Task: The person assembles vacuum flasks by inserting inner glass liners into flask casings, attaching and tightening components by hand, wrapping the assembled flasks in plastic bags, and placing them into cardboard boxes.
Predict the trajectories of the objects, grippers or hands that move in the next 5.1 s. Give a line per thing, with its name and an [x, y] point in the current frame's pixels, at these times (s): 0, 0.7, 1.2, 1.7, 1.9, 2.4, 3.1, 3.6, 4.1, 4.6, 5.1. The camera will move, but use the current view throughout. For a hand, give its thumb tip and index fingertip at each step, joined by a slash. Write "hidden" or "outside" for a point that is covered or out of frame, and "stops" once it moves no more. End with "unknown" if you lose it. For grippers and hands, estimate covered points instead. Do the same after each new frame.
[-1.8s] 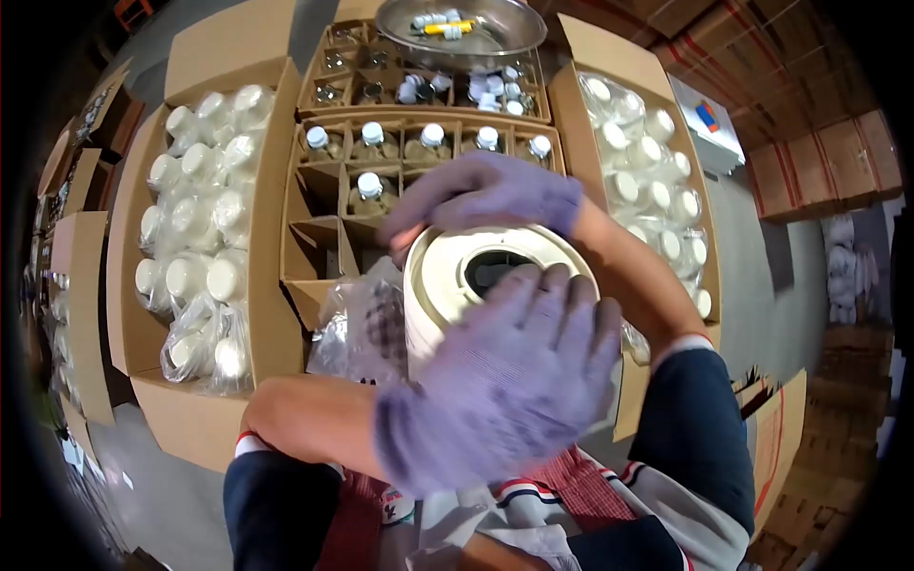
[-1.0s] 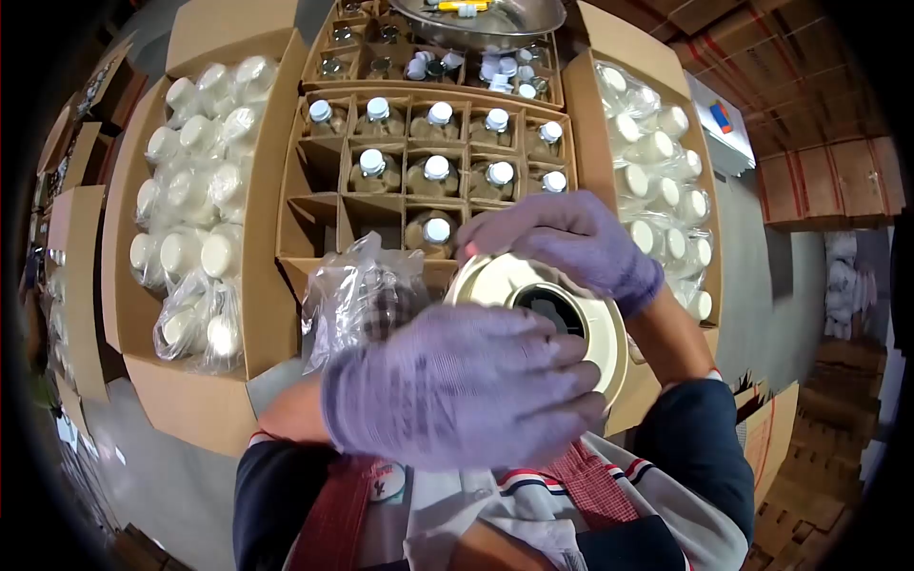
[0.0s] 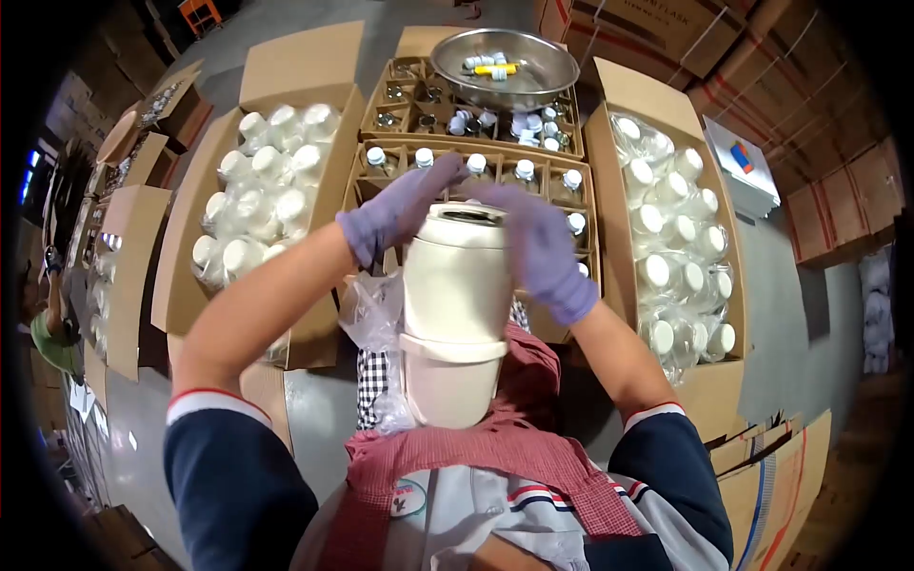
cream vacuum flask casing: [456, 314] [473, 345] [464, 367] [462, 330] [462, 330] [457, 340] [533, 338] [223, 298] [270, 268] [277, 267] [277, 267]
cream flask base cap with black centre: [466, 217] [527, 243] [519, 286] [476, 250] [476, 250] [461, 232] [566, 219] hidden hidden hidden hidden
clear plastic bag: [374, 317] [374, 317] [359, 298] [419, 192] [510, 289] [456, 321] [546, 312] [205, 294] [270, 280] [277, 280] hidden
cream vacuum flask casing: [220, 213] [220, 213] [220, 213] [220, 213] [220, 213] [220, 213] [220, 213] [220, 213] [220, 213] [180, 248] [282, 303]
clear plastic bag: [223, 223] [223, 223] [223, 223] [223, 223] [223, 223] [223, 223] [223, 223] [223, 223] [223, 223] [175, 242] [296, 344]
left hand: [473, 207]/[475, 183] [503, 287]/[533, 255] [282, 183]/[291, 185] [398, 166]/[408, 164] [400, 394]/[416, 380] [402, 361]/[386, 292] [499, 370]/[509, 332] [146, 402]/[122, 367] [204, 295]/[190, 288] [165, 214]/[171, 214] [325, 502]/[341, 485]
right hand: [503, 206]/[483, 187] [499, 212]/[472, 208] [477, 240]/[453, 234] [493, 157]/[482, 148] [517, 290]/[522, 240] [558, 346]/[538, 327] [540, 393]/[549, 364] [229, 335]/[227, 307] [253, 254]/[256, 239] [437, 276]/[439, 267] [314, 282]/[278, 310]

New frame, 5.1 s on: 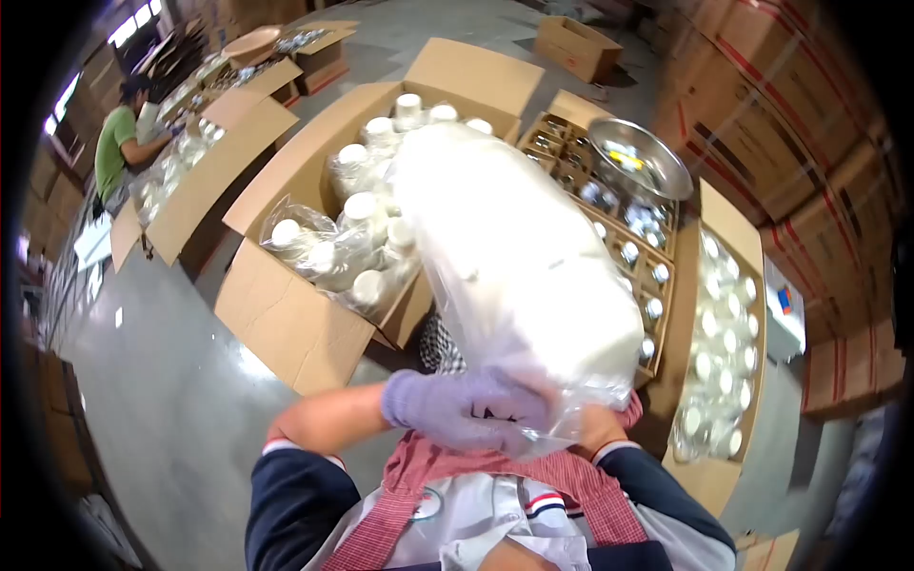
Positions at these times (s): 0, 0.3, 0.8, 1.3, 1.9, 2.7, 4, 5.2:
cream vacuum flask casing: [514, 257] [625, 337] [663, 413] [607, 347] [612, 343] [618, 343] [607, 323] [593, 332]
cream flask base cap with black centre: hidden [669, 214] [703, 345] [629, 258] [661, 254] [663, 276] [638, 271] [630, 281]
clear plastic bag: [521, 293] [630, 326] [780, 332] [531, 389] [532, 364] [515, 372] stops
silvered glass flask liner: [547, 249] [547, 249] [547, 249] [547, 249] [547, 249] [547, 249] [592, 213] [635, 290]
left hand: [514, 436]/[547, 417] [523, 415]/[530, 340] [766, 292]/[786, 271] [549, 390]/[563, 373] [557, 334]/[578, 327] [630, 292]/[653, 259] [596, 210]/[598, 191] [631, 282]/[650, 269]
right hand: [531, 256]/[464, 265] [631, 315]/[574, 300] [820, 317]/[809, 293] [650, 284]/[642, 272] [651, 403]/[676, 365] [682, 305]/[688, 287] [654, 266]/[655, 265] [626, 287]/[632, 268]

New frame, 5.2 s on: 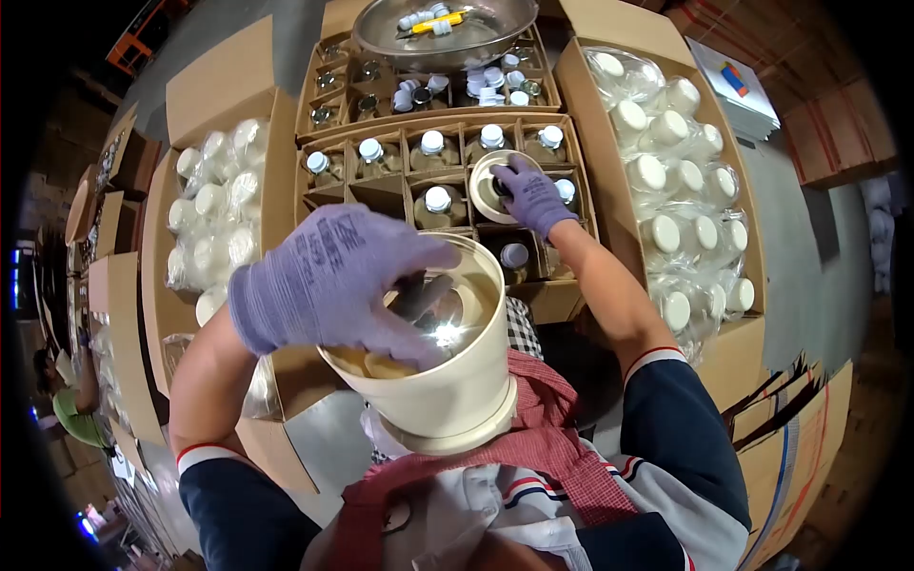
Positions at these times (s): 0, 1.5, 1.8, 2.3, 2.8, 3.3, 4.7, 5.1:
cream vacuum flask casing: [433, 364] [423, 372] [412, 381] [409, 409] [417, 411] [419, 409] [403, 368] [401, 360]
cream flask base cap with black centre: [501, 187] [417, 267] [395, 266] [432, 292] [435, 270] [459, 264] [386, 250] [382, 238]
left hand: [398, 335]/[444, 258] [346, 384]/[355, 279] [310, 303]/[318, 185] [307, 321]/[287, 251] [254, 324]/[277, 247] [277, 334]/[276, 259] [301, 182]/[391, 172] [341, 238]/[378, 181]
right hand: [499, 199]/[496, 167] [501, 168]/[400, 217] [458, 341]/[367, 271] [410, 287]/[373, 250] [451, 316]/[375, 240] [517, 195]/[392, 210] [351, 410]/[346, 277] [355, 384]/[377, 251]

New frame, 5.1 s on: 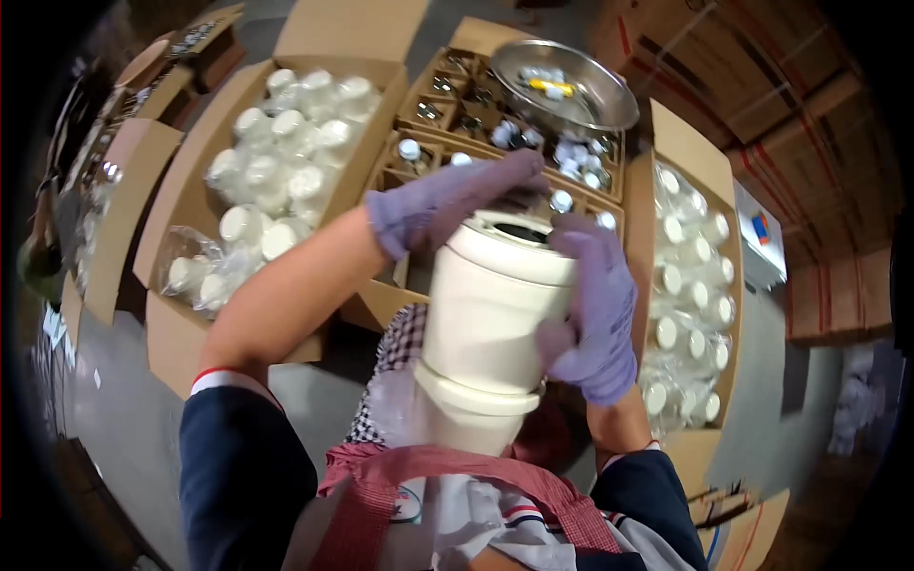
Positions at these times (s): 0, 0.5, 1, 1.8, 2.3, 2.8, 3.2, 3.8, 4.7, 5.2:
cream vacuum flask casing: [488, 335] [485, 339] [502, 360] [504, 365] [519, 368] [487, 349] stops
cream flask base cap with black centre: [514, 234] [514, 242] [575, 277] [592, 300] [584, 288] [523, 243] stops
clear plastic bag: [396, 405] [396, 405] [396, 405] [396, 405] [396, 405] [419, 118] [534, 130] [512, 290] [501, 223] [522, 224]
left hand: [534, 215]/[551, 193] [504, 217]/[532, 182] [539, 297]/[542, 276] [539, 332]/[546, 305] [433, 399]/[436, 279] [333, 182]/[327, 138] [412, 137]/[402, 77] [394, 322]/[393, 321] [379, 235]/[387, 241] [426, 262]/[443, 247]
right hand: [518, 320]/[560, 236] [577, 254]/[538, 241] [632, 235]/[553, 212] [627, 255]/[577, 251] [628, 257]/[569, 242] [732, 292]/[679, 233] [616, 125]/[611, 111] [613, 323]/[611, 301] [597, 251]/[599, 221] [607, 306]/[607, 287]

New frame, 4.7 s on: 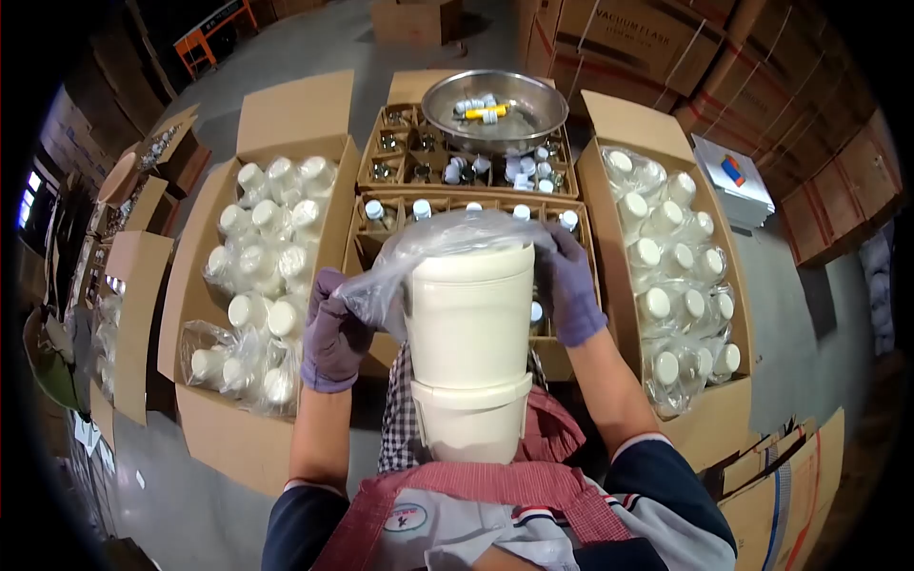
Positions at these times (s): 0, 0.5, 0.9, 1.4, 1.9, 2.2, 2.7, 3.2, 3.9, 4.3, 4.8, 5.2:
cream vacuum flask casing: [471, 350] [471, 350] [471, 350] [471, 350] [450, 387] [452, 377] [316, 374] [181, 330] [216, 316] stops
cream flask base cap with black centre: [470, 254] [470, 254] [470, 254] [470, 254] [436, 280] [432, 244] [238, 248] hidden hidden hidden hidden hidden
clear plastic bag: [436, 250] [455, 245] [444, 234] [444, 320] [406, 346] [421, 353] [301, 349] [194, 322] [225, 328] stops
cream vacuum flask casing: [249, 313] [249, 313] [249, 313] [249, 313] [249, 313] [249, 313] [249, 313] [249, 313] [255, 319] [118, 325] [567, 487] [533, 505]
cream flask base cap with black centre: hidden hidden hidden hidden hidden hidden hidden hidden hidden hidden [530, 532] [559, 387]
clear plastic bag: [250, 325] [250, 325] [250, 325] [250, 325] [250, 325] [250, 325] [250, 325] [250, 325] [263, 319] [182, 340] [547, 473] [489, 270]
left hand: [339, 284]/[347, 288] [390, 298]/[402, 283] [410, 274]/[425, 272] [364, 388]/[370, 379] [451, 495]/[448, 492] [339, 412]/[349, 387] [285, 395]/[308, 363] [169, 329]/[157, 312] [289, 306]/[289, 303] [180, 301]/[174, 295] [463, 411]/[468, 377] [279, 92]/[343, 78]
right hand: [535, 247]/[529, 221] [545, 290]/[543, 274] [545, 308]/[551, 308] [547, 394]/[532, 382] [522, 426]/[525, 344] [545, 366]/[504, 338] [354, 439]/[336, 395] [214, 356]/[220, 340] [448, 333]/[452, 318] [468, 375]/[473, 351] [621, 528]/[648, 484] [648, 367]/[619, 328]

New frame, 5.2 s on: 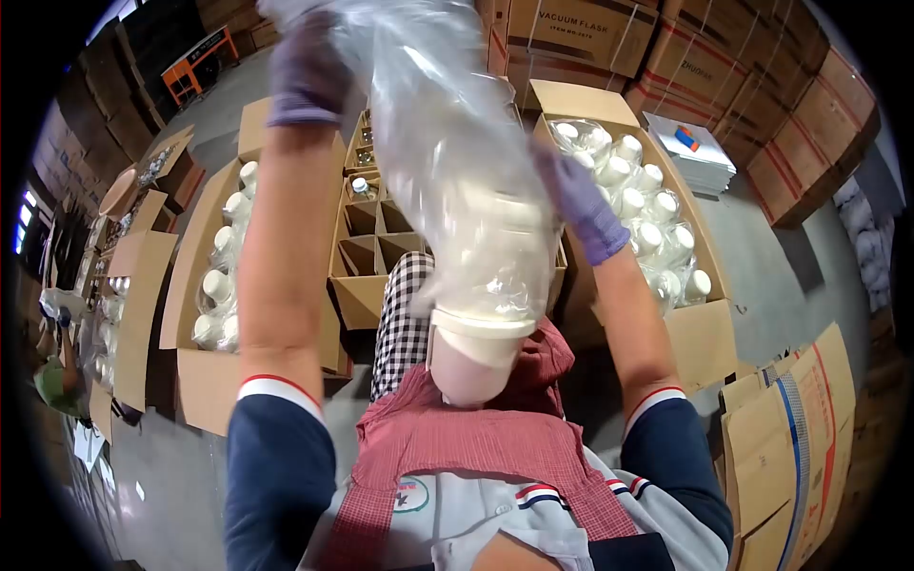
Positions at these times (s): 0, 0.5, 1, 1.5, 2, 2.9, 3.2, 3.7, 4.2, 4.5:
cream vacuum flask casing: [486, 293] [450, 265] [459, 227] [456, 226] [476, 275] [447, 233] [449, 217] [432, 182] [419, 203] [433, 204]
cream flask base cap with black centre: [493, 207] [444, 193] [453, 142] [441, 136] [481, 199] [494, 149] [490, 193] [504, 91] [424, 164] [441, 160]
clear plastic bag: [436, 143] [408, 384] stops
silvered glass flask liner: [363, 191] [363, 191] [363, 191] [363, 191] [364, 177] [453, 163] [450, 163] [429, 163] hidden hidden
left hand: [332, 32]/[357, 32] [383, 293]/[388, 271] [417, 144]/[434, 113] [423, 121]/[430, 99] [366, 176]/[357, 160] [436, 193]/[470, 144] [443, 198]/[467, 167] [456, 118]/[483, 91] [401, 170]/[418, 143] [433, 183]/[445, 156]
right hand: [538, 152]/[522, 151] [463, 177]/[455, 180] [475, 146]/[456, 153] [473, 115]/[451, 136] [505, 179]/[504, 179] [475, 187]/[481, 157] [486, 193]/[488, 179] [488, 100]/[468, 106] [472, 119]/[435, 144] [444, 155]/[430, 160]

